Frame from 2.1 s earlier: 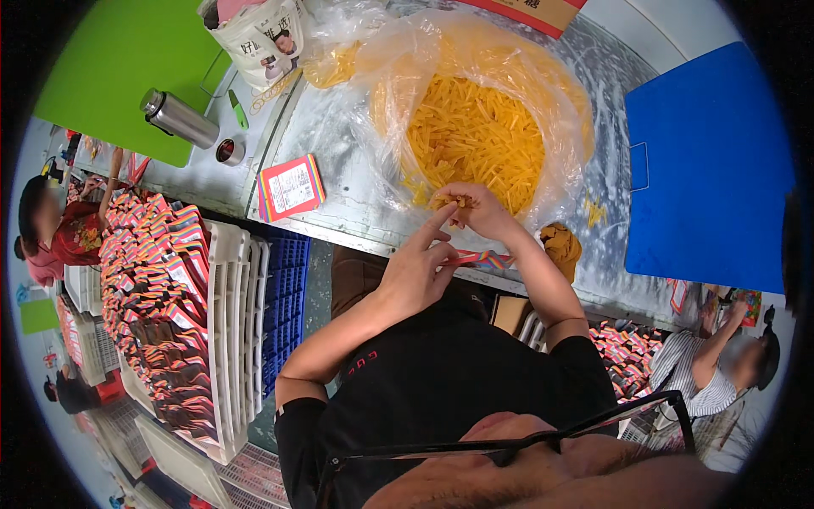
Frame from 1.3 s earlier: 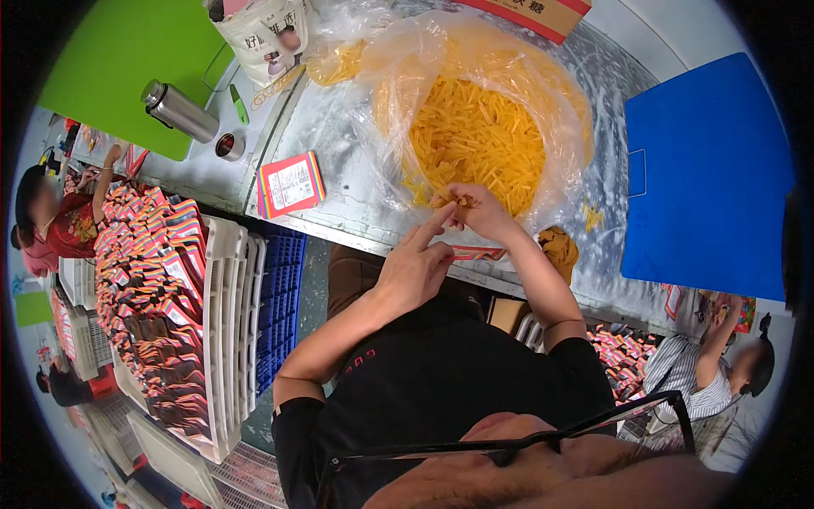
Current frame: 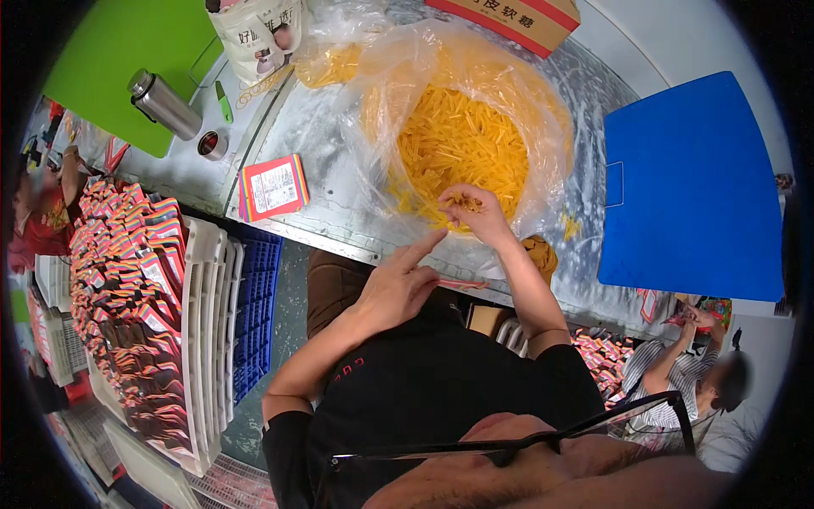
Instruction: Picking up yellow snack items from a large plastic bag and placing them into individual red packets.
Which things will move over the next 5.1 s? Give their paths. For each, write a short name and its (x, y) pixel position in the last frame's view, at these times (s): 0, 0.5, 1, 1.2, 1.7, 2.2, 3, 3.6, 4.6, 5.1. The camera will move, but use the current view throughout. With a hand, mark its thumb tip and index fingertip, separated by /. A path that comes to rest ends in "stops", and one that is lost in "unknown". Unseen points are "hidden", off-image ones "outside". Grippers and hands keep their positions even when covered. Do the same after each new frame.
red snack packet: (453, 282) (466, 272) (458, 281) (459, 279) (468, 275) (462, 269) (462, 269) (461, 267) (393, 203) (389, 205)
bunch of yellow snack sticks: (463, 206) (451, 213) (462, 207) (462, 208) (460, 216) (461, 216) (457, 219) (455, 221) (474, 196) (439, 205)
left hand: (429, 287)/(431, 279) (448, 273)/(449, 269) (439, 282)/(437, 277) (437, 280)/(439, 274) (446, 279)/(443, 274) (443, 270)/(443, 264) (440, 273)/(441, 266) (441, 272)/(441, 265) (380, 229)/(375, 224) (380, 232)/(382, 228)
right hand: (446, 209)/(439, 202) (440, 221)/(432, 205) (444, 213)/(439, 200) (442, 214)/(438, 202) (450, 227)/(440, 214) (445, 222)/(438, 216) (443, 227)/(433, 214) (442, 233)/(429, 218) (459, 194)/(454, 186) (454, 209)/(445, 200)

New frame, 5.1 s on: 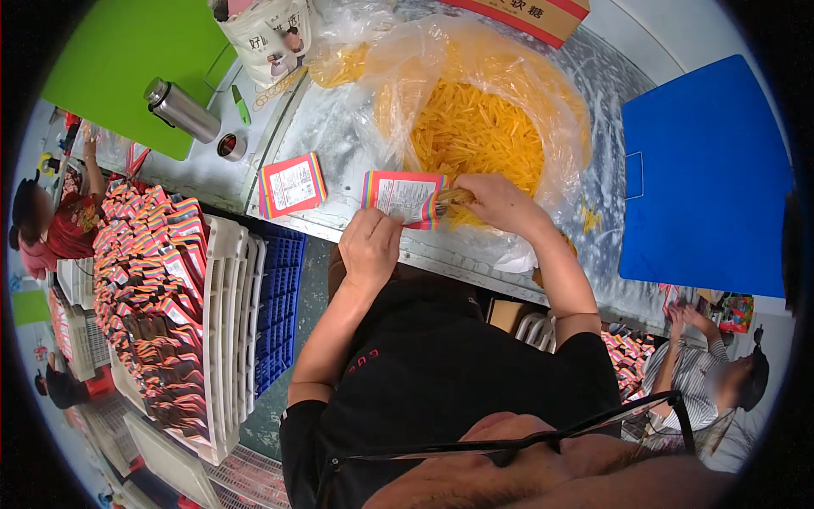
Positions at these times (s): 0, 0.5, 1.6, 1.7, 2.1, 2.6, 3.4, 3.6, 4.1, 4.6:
red snack packet: (403, 199) (405, 198) (415, 197) (414, 197) (420, 193) (423, 204) (416, 203) (412, 212) (412, 230) (405, 236)
left hand: (396, 226)/(397, 222) (408, 226)/(410, 225) (418, 225)/(409, 223) (416, 223)/(408, 220) (416, 223)/(409, 221) (402, 220)/(401, 212) (393, 220)/(388, 213) (388, 227)/(384, 224) (382, 241)/(378, 239) (374, 245)/(371, 244)
right hand: (468, 201)/(460, 192) (459, 193)/(461, 186) (466, 204)/(440, 169) (465, 199)/(435, 164) (454, 193)/(420, 145) (452, 190)/(440, 177) (448, 204)/(441, 197) (446, 209)/(440, 203) (439, 224)/(435, 218) (432, 227)/(428, 222)

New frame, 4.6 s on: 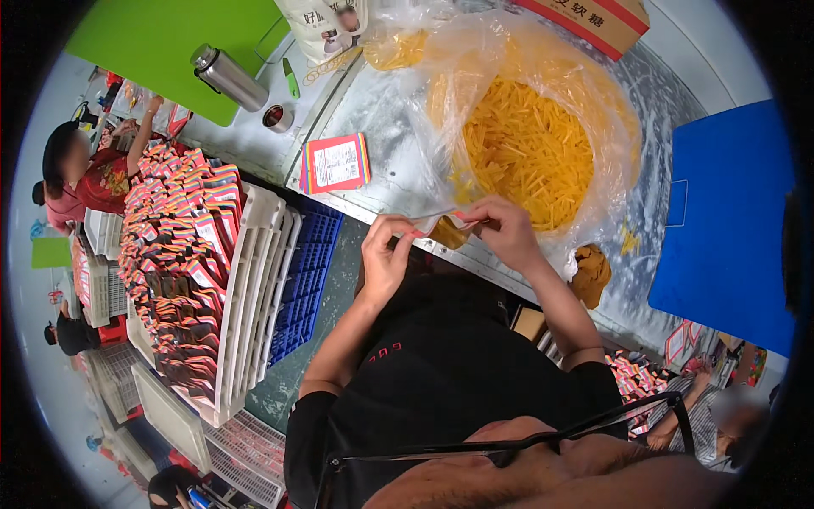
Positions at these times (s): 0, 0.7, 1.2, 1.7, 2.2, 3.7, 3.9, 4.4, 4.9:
red snack packet: (445, 227) (443, 227) (434, 239) (428, 233) (424, 239) (427, 233) (421, 230) (370, 251) (170, 363)
left hand: (412, 231)/(410, 230) (431, 245)/(420, 221) (423, 250)/(431, 221) (425, 242)/(426, 221) (428, 243)/(427, 221) (427, 240)/(435, 219) (420, 237)/(426, 220) (375, 252)/(370, 224) (166, 364)/(151, 363)
right hand: (474, 221)/(470, 215) (471, 227)/(469, 222) (464, 255)/(462, 229) (442, 257)/(454, 231) (443, 253)/(442, 241) (457, 225)/(459, 219) (448, 218)/(451, 208) (377, 228)/(370, 217) (416, 214)/(410, 203)

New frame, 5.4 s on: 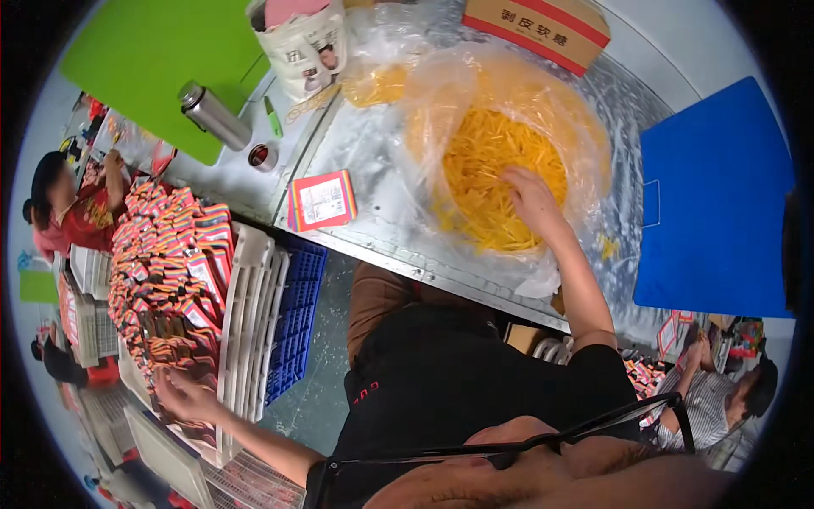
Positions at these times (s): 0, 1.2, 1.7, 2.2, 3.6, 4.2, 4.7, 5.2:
red snack packet: (322, 201) (322, 201) (322, 197) (322, 198) (477, 247) (484, 260) (487, 277) (497, 277)
bunch of yellow snack sticks: hidden hidden hidden (510, 185) (484, 220) (489, 230) (501, 236) (503, 244)
left hand: (169, 374)/(160, 369) (327, 218)/(327, 208) (325, 218)/(325, 206) (324, 218)/(324, 206) (454, 254)/(453, 250) (463, 274)/(462, 269) (458, 286)/(461, 280) (466, 286)/(469, 279)
right hand: (513, 192)/(503, 178) (525, 165)/(514, 148) (544, 173)/(547, 174) (516, 189)/(513, 182) (475, 226)/(477, 213) (473, 237)/(470, 223) (488, 239)/(481, 234) (483, 251)/(480, 245)

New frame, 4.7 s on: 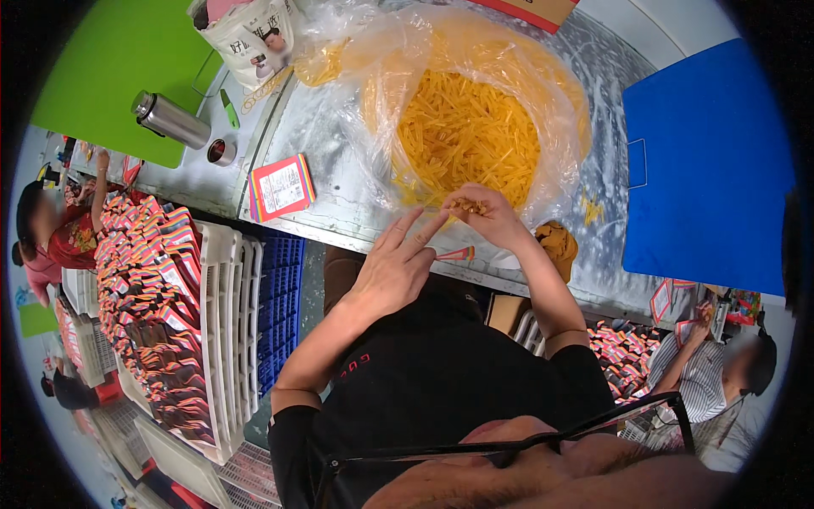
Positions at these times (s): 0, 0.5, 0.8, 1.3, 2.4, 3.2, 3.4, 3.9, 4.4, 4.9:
red snack packet: (450, 255) (460, 254) (464, 259) (469, 269) (468, 265) (472, 268) (473, 270) (424, 241) (381, 229) (382, 217)
bunch of yellow snack sticks: (469, 206) (471, 215) (470, 210) (467, 224) (469, 224) (469, 228) (468, 227) (519, 166) (527, 167) (526, 174)
left hand: (425, 264)/(426, 257) (433, 264)/(435, 256) (434, 267)/(439, 257) (445, 275)/(446, 266) (448, 273)/(448, 264) (451, 274)/(450, 266) (450, 275)/(452, 267) (394, 250)/(400, 239) (382, 254)/(383, 246) (377, 242)/(372, 239)
right hand: (456, 211)/(447, 205) (450, 224)/(447, 218) (451, 217)/(447, 213) (455, 231)/(444, 223) (455, 235)/(445, 224) (454, 228)/(441, 221) (455, 227)/(444, 219) (522, 167)/(512, 146) (531, 160)/(525, 149) (523, 170)/(519, 157)

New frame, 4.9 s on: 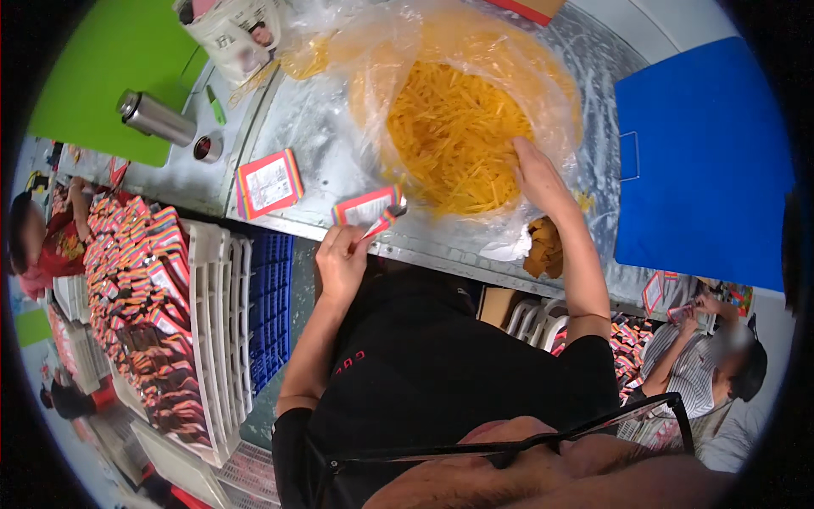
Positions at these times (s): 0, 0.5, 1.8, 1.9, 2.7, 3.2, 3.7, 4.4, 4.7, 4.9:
red snack packet: (371, 211) (377, 209) (411, 201) (413, 203) (372, 215) (160, 421) hidden hidden hidden hidden
bunch of yellow snack sticks: (518, 167) (423, 199) hidden hidden hidden hidden hidden hidden hidden hidden
left hand: (367, 237)/(361, 234) (378, 236)/(373, 237) (398, 229)/(385, 227) (396, 230)/(384, 228) (358, 241)/(353, 216) (160, 427)/(148, 429) (142, 402)/(135, 405) (290, 204)/(285, 184) (287, 202)/(280, 184) (283, 201)/(276, 185)
right hand: (515, 163)/(510, 149) (444, 206)/(426, 191) (454, 186)/(428, 163) (449, 193)/(429, 178) (391, 213)/(381, 200) (377, 220)/(374, 218) (515, 173)/(507, 162) (512, 140)/(513, 132) (513, 142)/(514, 135) (513, 140)/(508, 128)

